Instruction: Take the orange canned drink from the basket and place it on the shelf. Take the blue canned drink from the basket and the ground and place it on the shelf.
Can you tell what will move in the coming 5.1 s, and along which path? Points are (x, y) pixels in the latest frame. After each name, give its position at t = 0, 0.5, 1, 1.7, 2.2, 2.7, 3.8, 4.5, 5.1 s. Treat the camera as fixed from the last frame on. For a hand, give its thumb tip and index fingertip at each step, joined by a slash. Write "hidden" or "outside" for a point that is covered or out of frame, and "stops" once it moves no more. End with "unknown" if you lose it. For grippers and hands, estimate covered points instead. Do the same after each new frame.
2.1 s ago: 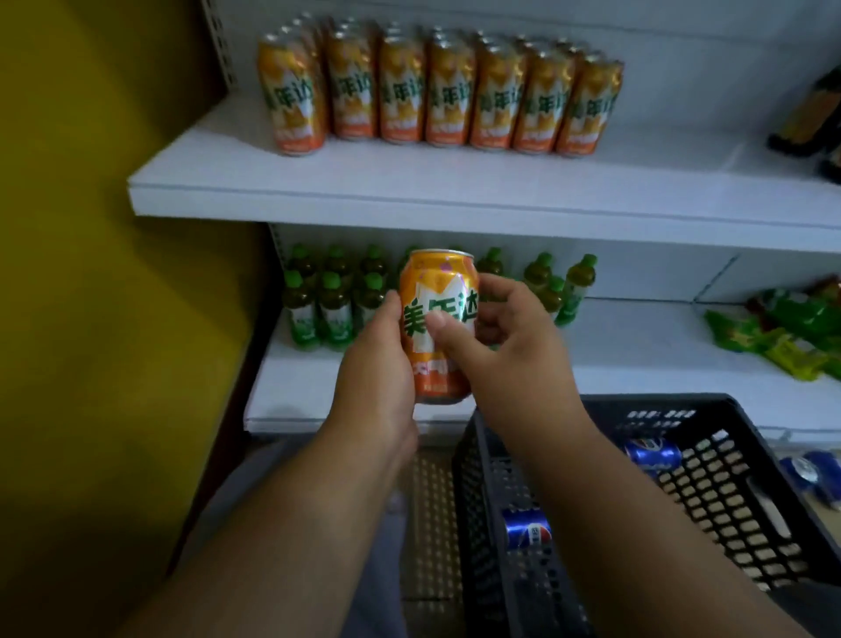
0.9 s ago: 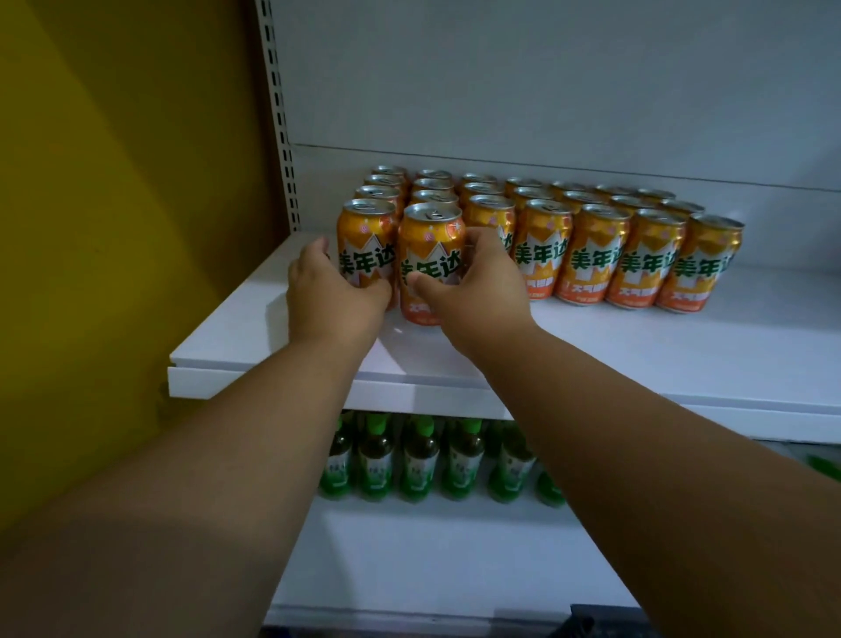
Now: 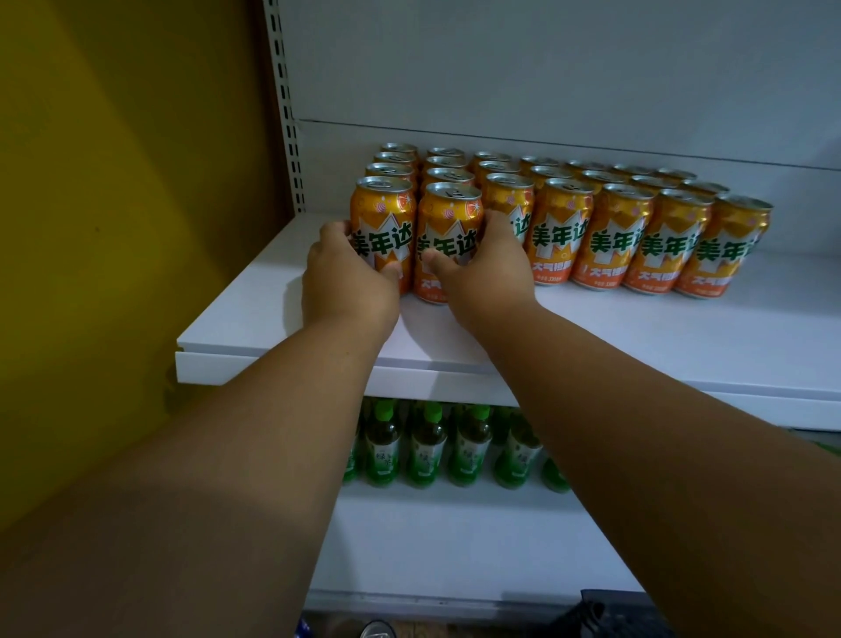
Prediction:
left hand: (391, 258)/(348, 221) (397, 279)/(359, 245) (732, 405)/(762, 330) outside outside outside outside outside outside
right hand: (427, 248)/(462, 225) (428, 252)/(493, 201) (766, 403)/outside outside outside outside outside outside outside

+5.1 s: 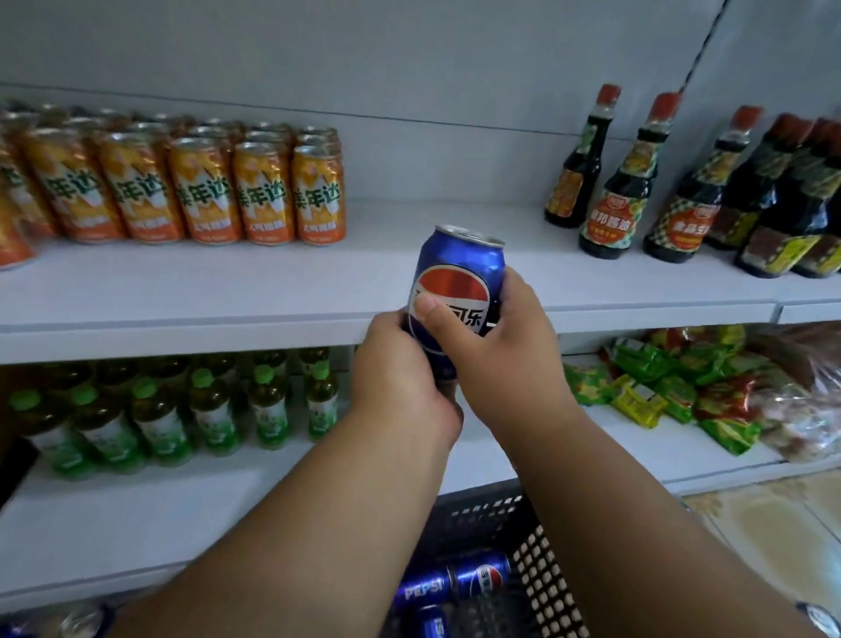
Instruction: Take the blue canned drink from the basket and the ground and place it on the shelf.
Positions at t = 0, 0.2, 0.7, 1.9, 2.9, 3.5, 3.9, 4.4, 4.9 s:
blue Pepsi can: (453, 301) (451, 267) (421, 201) (394, 168) stops
blue Pepsi can: (480, 575) (480, 575) (480, 575) (480, 575) (480, 575) (480, 575) (480, 575) outside (489, 635)
left hand: (421, 313)/(450, 297) (423, 284)/(453, 268) (389, 209)/(402, 197) (384, 213)/(376, 192) (454, 289)/(467, 224) (441, 607)/(449, 540) (423, 617)/(420, 571) outside/(457, 606) (473, 589)/(458, 572)
right hand: (418, 300)/(451, 270) (420, 266)/(464, 229) (398, 216)/(427, 181) (384, 180)/(403, 163) (465, 295)/(476, 225) (445, 611)/(454, 542) outside/(456, 595) outside/(495, 634) outside/(476, 621)

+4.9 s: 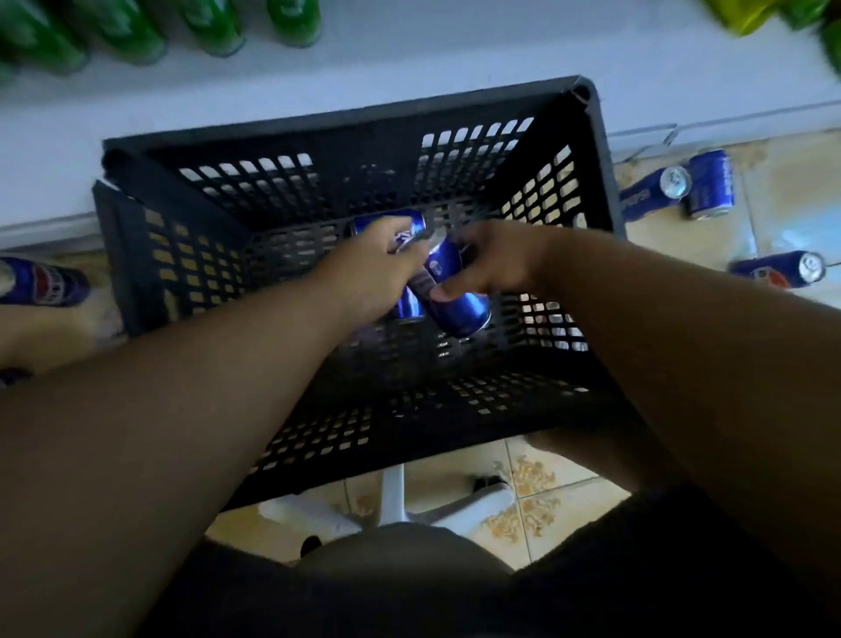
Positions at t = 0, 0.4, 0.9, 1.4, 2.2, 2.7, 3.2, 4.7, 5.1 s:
left hand: (432, 240)/(417, 224) (304, 192)/(334, 218) (333, 395)/(461, 375) unknown
right hand: (428, 301)/(436, 273) (423, 197)/(402, 237) (445, 253)/(403, 186) unknown

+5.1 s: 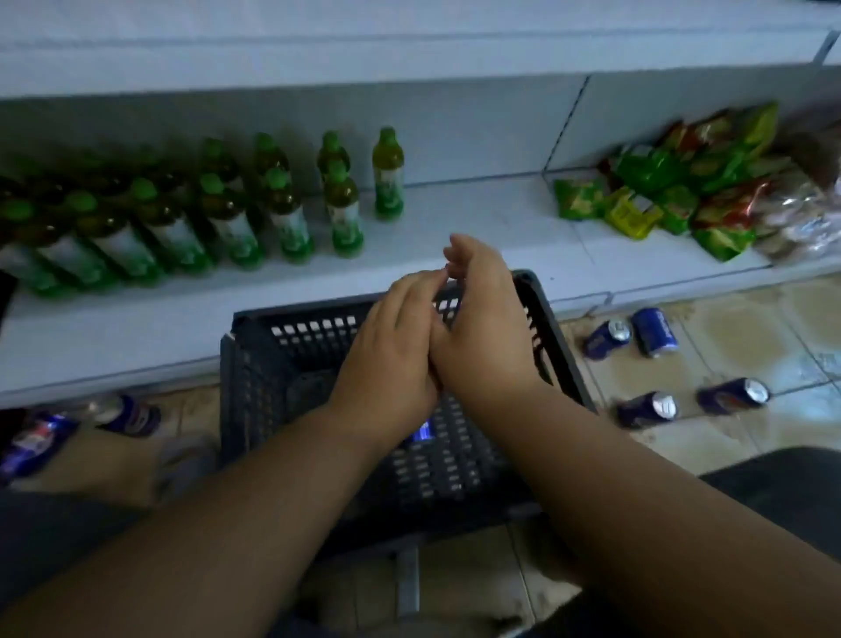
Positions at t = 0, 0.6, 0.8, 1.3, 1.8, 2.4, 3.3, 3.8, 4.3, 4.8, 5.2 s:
blue Pepsi can: (404, 373) (404, 373) (404, 373) (404, 376) (423, 385) (412, 378) outside outside outside outside outside
left hand: (434, 351)/(444, 268) (401, 428)/(391, 412) (391, 401)/(384, 388) (384, 374)/(388, 374) (385, 382)/(405, 407) (396, 341)/(432, 353) outside outside outside outside outside
right hand: (428, 305)/(454, 238) (411, 420)/(429, 409) (417, 397)/(434, 396) (418, 371)/(424, 377) (432, 350)/(435, 358) (411, 312)/(414, 337) outside outside outside outside outside

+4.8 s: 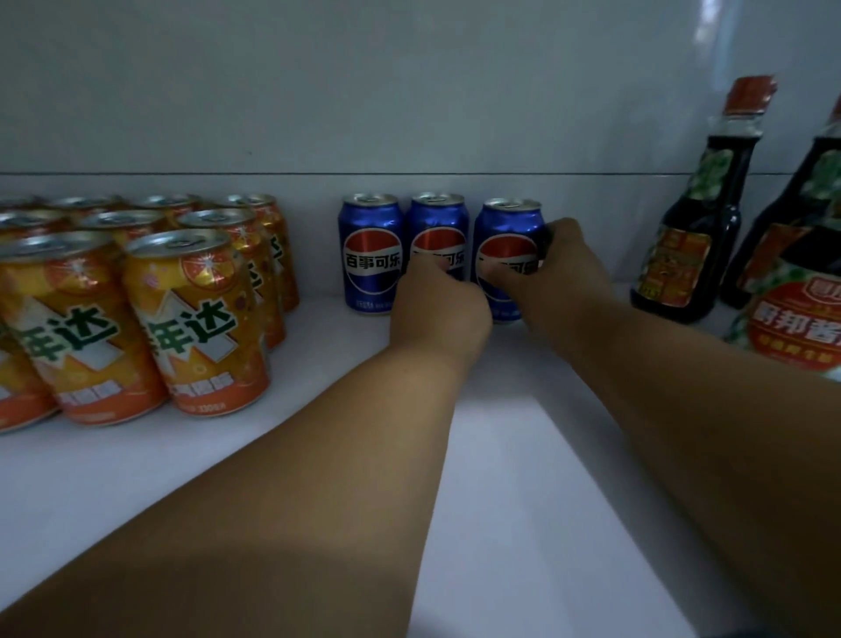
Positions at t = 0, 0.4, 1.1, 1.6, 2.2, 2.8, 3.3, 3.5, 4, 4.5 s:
left hand: (455, 282)/(446, 256) (464, 286)/(448, 256) (466, 271)/(471, 250) (683, 447)/(716, 284) outside outside outside outside outside unknown
right hand: (480, 267)/(526, 241) (479, 272)/(522, 238) (477, 261)/(529, 230) (720, 472)/(763, 327) outside outside outside outside unknown

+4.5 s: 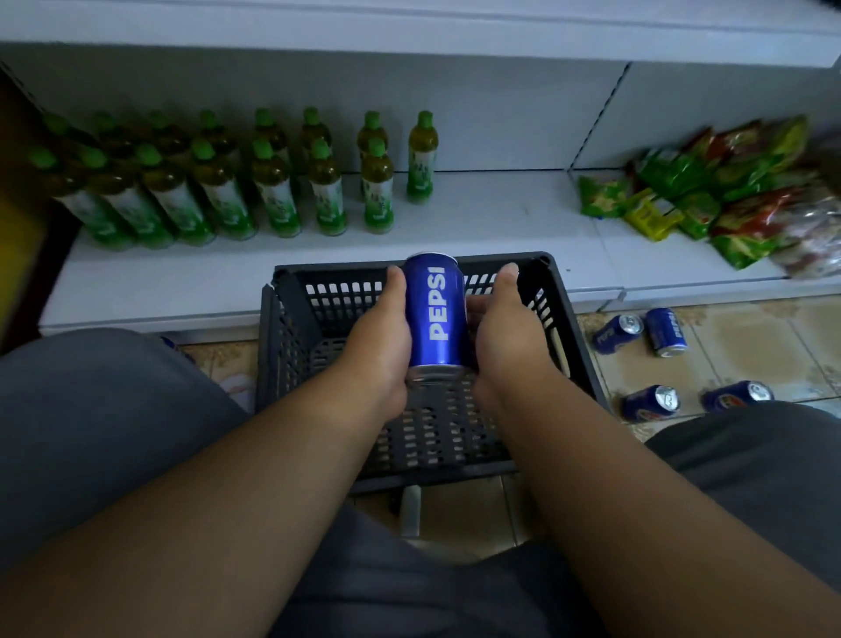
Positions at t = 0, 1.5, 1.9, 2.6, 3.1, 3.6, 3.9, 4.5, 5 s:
blue Pepsi can: (435, 317) (485, 87) outside outside outside outside outside outside outside
left hand: (402, 268)/(452, 298) outside/(487, 10) outside outside outside outside outside outside (420, 249)/(429, 170)
right hand: (501, 264)/(445, 303) (496, 35)/outside outside outside outside outside outside outside (412, 212)/(429, 161)

